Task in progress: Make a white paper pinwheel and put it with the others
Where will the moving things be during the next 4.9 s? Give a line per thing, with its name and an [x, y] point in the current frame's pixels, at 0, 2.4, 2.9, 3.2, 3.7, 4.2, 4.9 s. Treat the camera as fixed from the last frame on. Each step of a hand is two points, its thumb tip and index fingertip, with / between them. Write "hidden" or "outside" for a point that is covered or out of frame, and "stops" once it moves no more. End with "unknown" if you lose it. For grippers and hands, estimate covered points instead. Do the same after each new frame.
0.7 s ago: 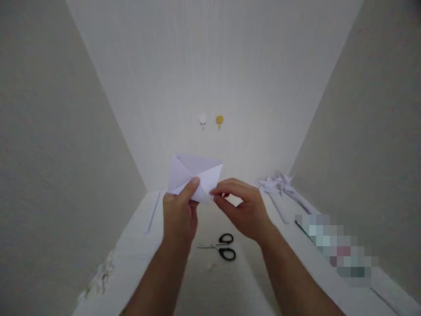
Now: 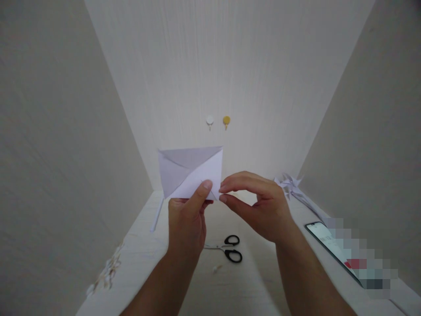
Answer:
white paper square: [191, 172] [192, 173] [192, 173] [192, 173] [195, 174] [205, 177] [200, 180]
right hand: [221, 195]/[219, 193] [222, 192]/[228, 187] [222, 194]/[224, 193] [221, 194]/[224, 192] [221, 191]/[229, 189] [232, 179]/[244, 167] [229, 190]/[222, 188]

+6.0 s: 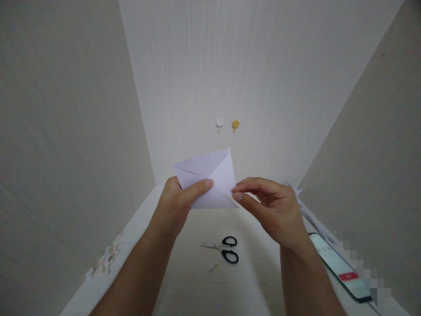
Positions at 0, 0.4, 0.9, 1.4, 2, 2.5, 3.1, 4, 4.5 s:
white paper square: [209, 178] [209, 178] [208, 178] [209, 178] [209, 178] [209, 178] [208, 177] [210, 175] [219, 189]
left hand: [216, 180]/[214, 174] [216, 179]/[214, 173] [216, 179]/[213, 174] [216, 180]/[214, 175] [216, 179]/[214, 174] [216, 180]/[215, 175] [216, 179]/[215, 175] [215, 178]/[208, 180] [224, 193]/[219, 192]
right hand: [233, 193]/[232, 192] [232, 194]/[233, 193] [232, 193]/[233, 192] [233, 193]/[235, 191] [233, 193]/[235, 192] [232, 193]/[237, 191] [231, 193]/[241, 190] [230, 197]/[241, 193] [240, 188]/[247, 181]

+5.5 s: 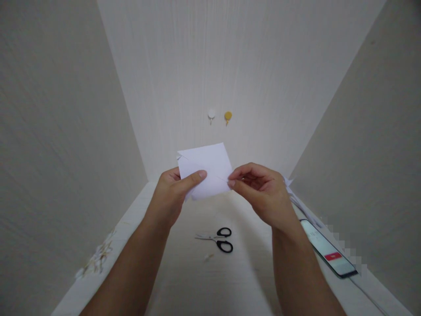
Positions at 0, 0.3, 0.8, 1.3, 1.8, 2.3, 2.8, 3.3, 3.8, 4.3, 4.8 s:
right hand: [228, 182]/[230, 180] [225, 185]/[225, 182] [224, 190]/[223, 187] [225, 186]/[226, 184] [224, 184]/[228, 183] [223, 182]/[227, 181] [223, 183]/[225, 180] [223, 182]/[225, 182] [222, 181]/[226, 179] [222, 180]/[230, 177] [223, 180]/[234, 174]

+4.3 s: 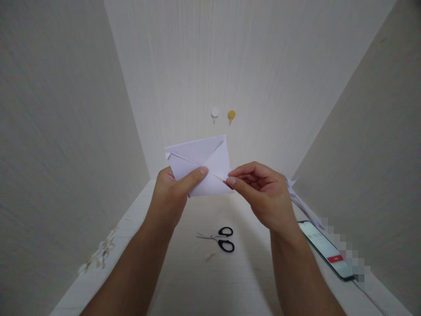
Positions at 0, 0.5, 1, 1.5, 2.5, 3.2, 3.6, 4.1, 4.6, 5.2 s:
white paper square: [201, 166] [201, 166] [214, 182] [206, 169] [198, 165] [200, 166] stops
left hand: [210, 168]/[207, 167] [211, 168]/[207, 167] [218, 187]/[212, 187] [210, 167]/[207, 161] [206, 167]/[203, 166] [210, 167]/[207, 167] [210, 168]/[207, 168] [212, 167]/[207, 165] [211, 168]/[208, 167] [211, 169]/[207, 171]
right hand: [224, 180]/[232, 177] [225, 180]/[236, 175] [235, 173]/[241, 165] [229, 175]/[232, 171] [223, 187]/[220, 185] [222, 182]/[226, 180] [224, 182]/[227, 180] [225, 180]/[230, 177] stops

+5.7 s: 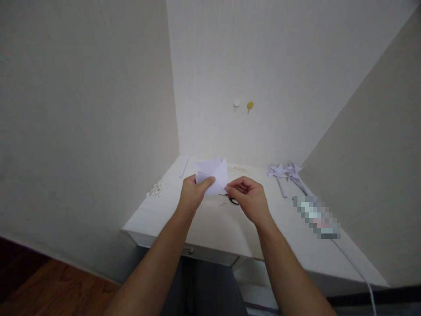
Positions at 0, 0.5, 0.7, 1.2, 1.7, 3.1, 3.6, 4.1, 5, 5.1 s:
white paper square: [212, 176] [209, 205] [209, 211] [211, 198] [219, 178] [220, 174] [218, 173] [215, 171] [214, 168] [214, 168]
black-handled scissors: [228, 197] [228, 197] [228, 197] [228, 197] [228, 197] [230, 194] [236, 191] [243, 195] [236, 188] [235, 188]
left hand: [217, 177]/[213, 179] [210, 205]/[206, 211] [209, 213]/[205, 217] [212, 201]/[208, 206] [220, 180]/[215, 184] [224, 175]/[220, 176] [221, 175]/[217, 175] [218, 172]/[213, 173] [218, 168]/[214, 166] [218, 168]/[214, 166]
right hand: [222, 188]/[229, 188] [216, 221]/[226, 216] [217, 228]/[227, 224] [220, 213]/[229, 208] [225, 186]/[232, 185] [235, 198]/[236, 195] [236, 197]/[239, 197] [238, 202]/[248, 203] [229, 194]/[237, 195] [229, 194]/[235, 196]

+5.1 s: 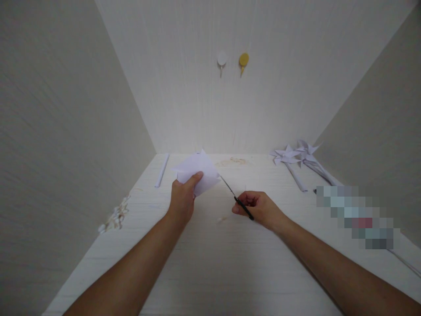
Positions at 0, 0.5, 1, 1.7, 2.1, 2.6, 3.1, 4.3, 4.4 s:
white paper square: [198, 171] [199, 173] [199, 173] [201, 175] [228, 210] [226, 211] [224, 189] [197, 173] [197, 173]
black-handled scissors: [237, 198] [235, 199] [237, 200] [245, 191] [259, 182] [255, 187] [262, 181] [236, 199] [236, 199]
left hand: [204, 172]/[199, 167] [204, 172]/[199, 170] [204, 173]/[199, 170] [207, 176]/[204, 176] [228, 212]/[229, 209] [226, 212]/[225, 209] [223, 188]/[220, 182] [204, 172]/[200, 172] [203, 172]/[199, 171]
right hand: [228, 212]/[237, 208] [227, 212]/[240, 210] [226, 211]/[241, 210] [233, 205]/[249, 202] [241, 197]/[251, 191] [240, 202]/[253, 197] [242, 191]/[256, 191] [226, 214]/[233, 209] [226, 214]/[232, 211]

